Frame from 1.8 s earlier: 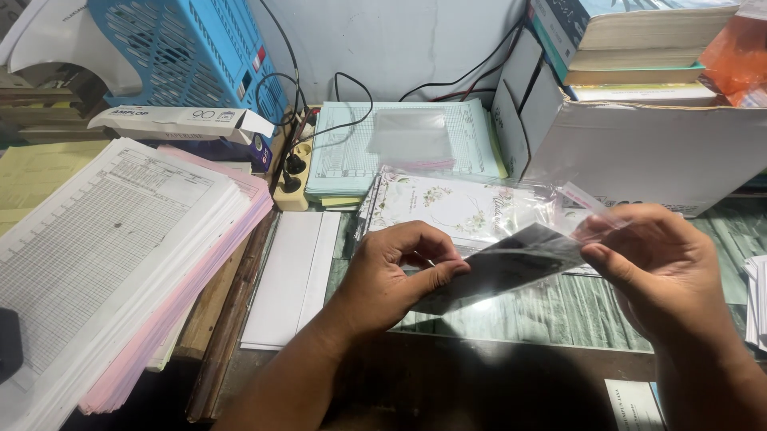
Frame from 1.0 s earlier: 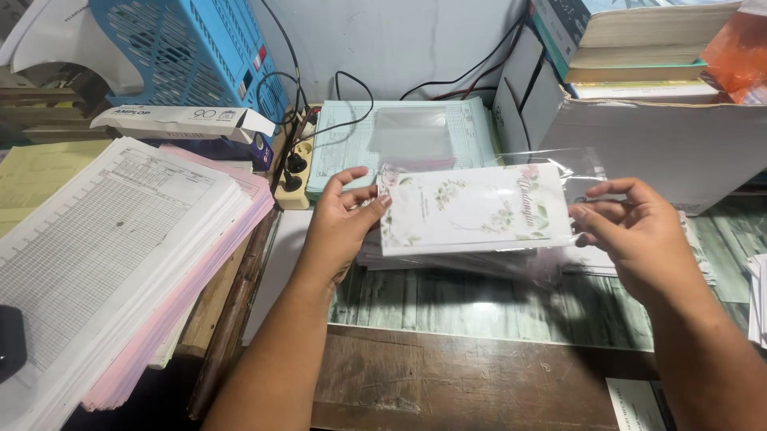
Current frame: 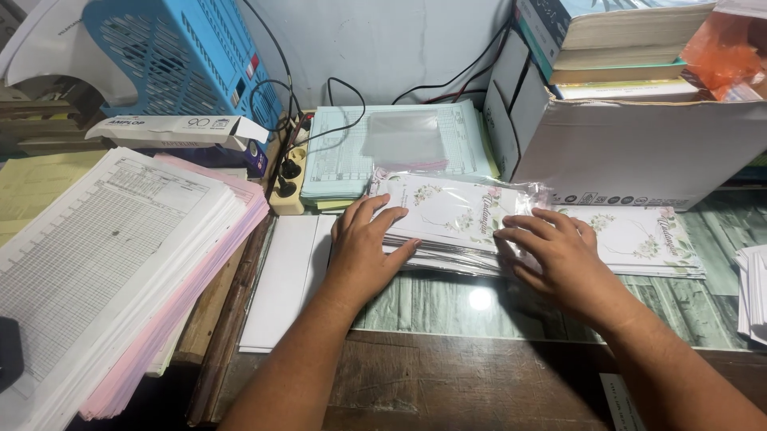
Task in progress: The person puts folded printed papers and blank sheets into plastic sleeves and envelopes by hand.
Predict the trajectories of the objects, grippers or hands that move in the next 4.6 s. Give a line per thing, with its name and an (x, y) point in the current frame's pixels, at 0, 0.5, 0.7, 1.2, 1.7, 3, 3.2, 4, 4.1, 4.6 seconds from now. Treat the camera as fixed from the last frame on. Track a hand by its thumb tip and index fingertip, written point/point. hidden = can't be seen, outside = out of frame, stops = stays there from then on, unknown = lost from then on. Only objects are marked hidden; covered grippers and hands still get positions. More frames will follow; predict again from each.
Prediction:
clear plastic sleeve: (405, 140) (405, 140) (405, 140) (405, 140) (405, 140) (407, 123) (409, 103) (497, 136) (477, 178) (467, 304)
folded floral invitation card: (629, 237) (629, 237) (629, 237) (611, 232) (610, 216) (609, 177) (610, 177) (620, 184) (627, 197) (635, 166)
left hand: (414, 244)/(404, 214) (415, 238)/(403, 212) (371, 221)/(376, 206) (375, 232)/(380, 219) (405, 185)/(409, 174) (379, 89)/(391, 80) (384, 51)/(391, 41) (471, 160)/(485, 159) (488, 234)/(495, 255) (480, 386)/(502, 377)
right hand: (518, 267)/(497, 235) (606, 244)/(600, 216) (616, 281)/(598, 226) (616, 258)/(611, 254) (637, 248)/(625, 238) (623, 263)/(609, 253) (622, 262)/(609, 255) (639, 256)/(623, 244) (650, 239)/(636, 225) (716, 211)/(707, 191)

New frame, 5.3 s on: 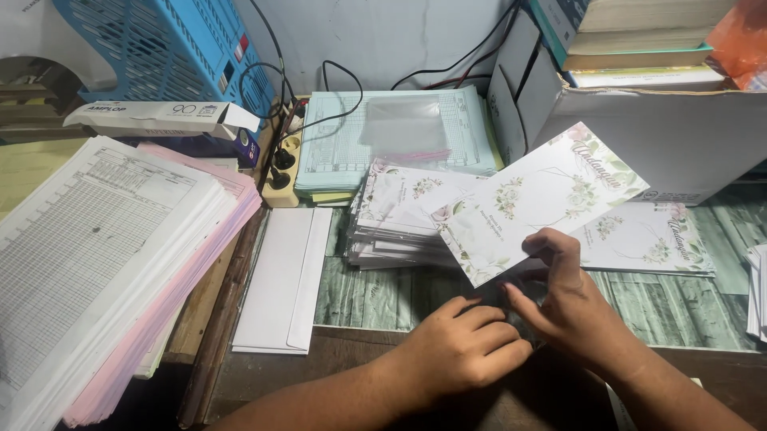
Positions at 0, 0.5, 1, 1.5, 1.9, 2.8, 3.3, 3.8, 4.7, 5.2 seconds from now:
clear plastic sleeve: (485, 299) (483, 293) (483, 291) (467, 268) (470, 275) (499, 323) (517, 320) (517, 296) (497, 326) (480, 341)
folded floral invitation card: (542, 204) (544, 211) (576, 203) (579, 193) (582, 189) (510, 271) (610, 174) (574, 182) (571, 191) (602, 169)
left hand: (516, 329)/(514, 348) (487, 303)/(423, 308) (411, 217)/(377, 178) (405, 227)/(390, 207) (423, 259)/(416, 233) (461, 265)/(465, 239) (481, 292)/(471, 247) (483, 314)/(491, 288) (460, 264)/(459, 249) (462, 268)/(462, 265)
right hand: (510, 290)/(533, 247) (547, 285)/(570, 238) (557, 279)/(596, 252) (554, 283)/(586, 236) (539, 300)/(584, 246) (513, 316)/(529, 280) (591, 272)/(561, 236) (570, 249)/(563, 206) (596, 249)/(573, 212) (586, 248)/(610, 210)

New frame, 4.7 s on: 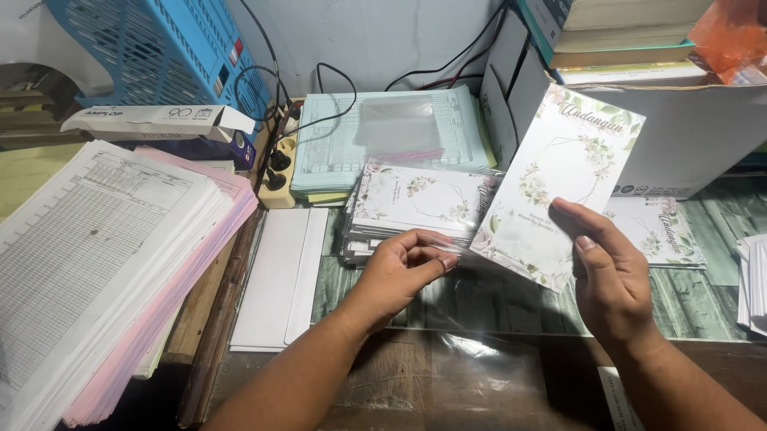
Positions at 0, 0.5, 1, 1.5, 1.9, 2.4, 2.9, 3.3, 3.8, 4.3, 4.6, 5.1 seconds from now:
clear plastic sleeve: (485, 317) (469, 332) (459, 338) (447, 321) (394, 331) stops
folded floral invitation card: (558, 186) (587, 163) (602, 162) (610, 210) (511, 255) (473, 283) (552, 270) (570, 253) (579, 249) (579, 254) (573, 255) (568, 252)
white envelope: (279, 278) (279, 278) (279, 278) (279, 278) (279, 278) (295, 278) (285, 277) (296, 240) (419, 183) (399, 271) (401, 275) (406, 296)
left hand: (452, 260)/(451, 246) (454, 264)/(454, 261) (456, 271)/(458, 251) (435, 243)/(425, 194) (379, 218)/(334, 155) (329, 271)/(303, 234) (277, 239)/(289, 216) (262, 238)/(292, 227) (343, 192)/(356, 170) (396, 215)/(423, 223) (365, 218)/(442, 230) (341, 227)/(458, 209)
right hand: (584, 242)/(561, 206) (574, 242)/(596, 203) (603, 232)/(634, 195) (618, 227)/(613, 198) (540, 265)/(539, 253) (498, 289)/(494, 274) (566, 255)/(502, 225) (620, 257)/(516, 213) (633, 270)/(527, 209) (630, 271)/(523, 232) (626, 269)/(532, 224) (616, 245)/(526, 216)

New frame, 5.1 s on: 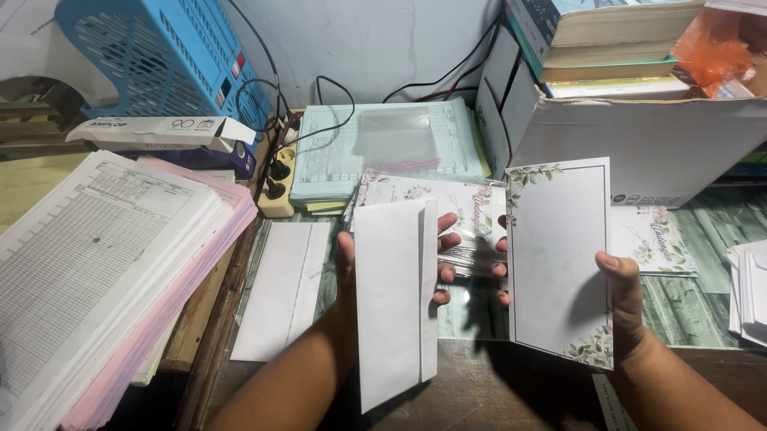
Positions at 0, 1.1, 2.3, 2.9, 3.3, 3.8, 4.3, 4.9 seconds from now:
clear plastic sleeve: (388, 338) (388, 338) (388, 338) (388, 338) (388, 338) (388, 338) (388, 338) (369, 327)
folded floral invitation card: (558, 261) (528, 287) (487, 312) (509, 263) (501, 261) (575, 298) (529, 254) (514, 269)
white envelope: (397, 302) (438, 316) (425, 295) (483, 220) (507, 212) (617, 275) (553, 185) (526, 204)
left hand: (338, 236)/(452, 219) (380, 232)/(416, 219) (374, 244)/(389, 236) (471, 300)/(472, 242) (467, 287)/(459, 234) (501, 327)/(500, 271) (465, 300)/(466, 290) (344, 281)/(312, 277)
right hand: (603, 254)/(518, 225) (563, 273)/(550, 266) (494, 296)/(494, 300) (519, 278)/(522, 238) (514, 272)/(519, 251) (595, 258)/(532, 241) (551, 267)/(559, 236) (527, 275)/(518, 239)

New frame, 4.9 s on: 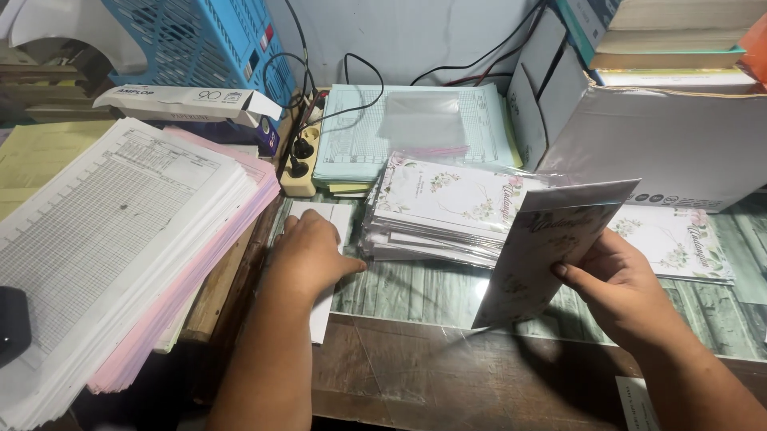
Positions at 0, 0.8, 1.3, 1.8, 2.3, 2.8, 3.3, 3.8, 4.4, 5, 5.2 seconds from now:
clear plastic sleeve: (395, 311) (464, 266) (476, 290) (501, 294) (478, 302) (496, 316) (472, 300) (480, 272) (479, 260) (482, 266) (492, 280)
folded floral invitation card: (545, 263) (540, 291) (554, 289) (560, 324) (560, 285) (581, 309) (568, 279) (559, 313) (551, 301) (601, 244) (685, 155)
white envelope: (575, 195) (567, 231) (606, 206) (600, 252) (622, 195) (612, 196) (598, 180) (545, 210) (553, 198) (666, 142) outside
left hand: (367, 264)/(335, 257) (426, 241)/(434, 227) (448, 235)/(451, 222) (456, 254)/(493, 253) (456, 273)/(488, 253) (496, 272)/(502, 240) (460, 240)/(451, 200) (448, 224)/(459, 216) (439, 216)/(456, 232) (460, 245)/(462, 232) (470, 265)/(475, 253)
right hand: (560, 270)/(552, 233) (557, 296)/(525, 267) (580, 285)/(545, 249) (582, 312)/(521, 262) (594, 272)/(528, 258) (598, 278)/(568, 258) (589, 252)/(545, 214) (568, 276)/(561, 271) (567, 268)/(553, 259) (634, 224)/(606, 214) (713, 172)/(724, 158)

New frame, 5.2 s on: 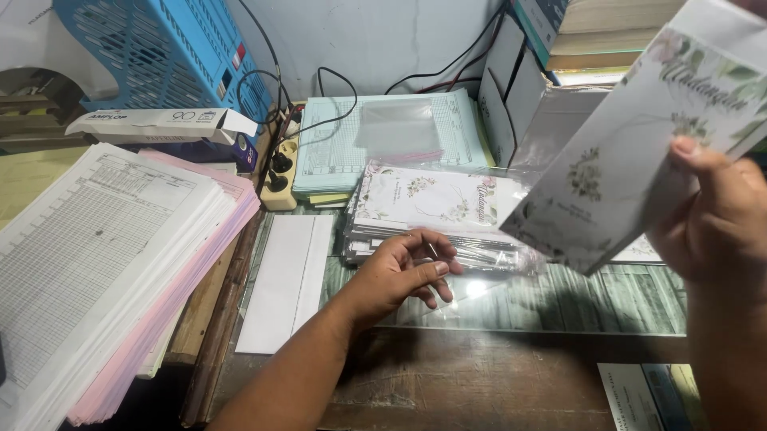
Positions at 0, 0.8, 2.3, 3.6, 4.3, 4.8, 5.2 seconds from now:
clear plastic sleeve: (455, 281) (480, 319) (448, 256) (474, 234) (504, 228) (545, 206) (486, 227)
folded floral invitation card: (635, 150) (503, 204) (453, 236) (474, 250) (504, 240) (530, 227) (465, 229)
white envelope: (719, 29) (522, 99) (475, 172) (497, 200) (521, 188) (587, 157) (562, 221)
left hand: (445, 268)/(450, 256) (467, 298)/(473, 267) (429, 249)/(424, 214) (422, 245)/(432, 239) (440, 293)/(432, 221) (432, 264)/(435, 262) (378, 210)/(380, 202)
right hand: (662, 163)/(669, 150) (527, 175)/(509, 154) (515, 242)/(496, 178) (562, 159)/(540, 164) (560, 191)/(554, 164) (649, 150)/(656, 125) (598, 204)/(560, 164)

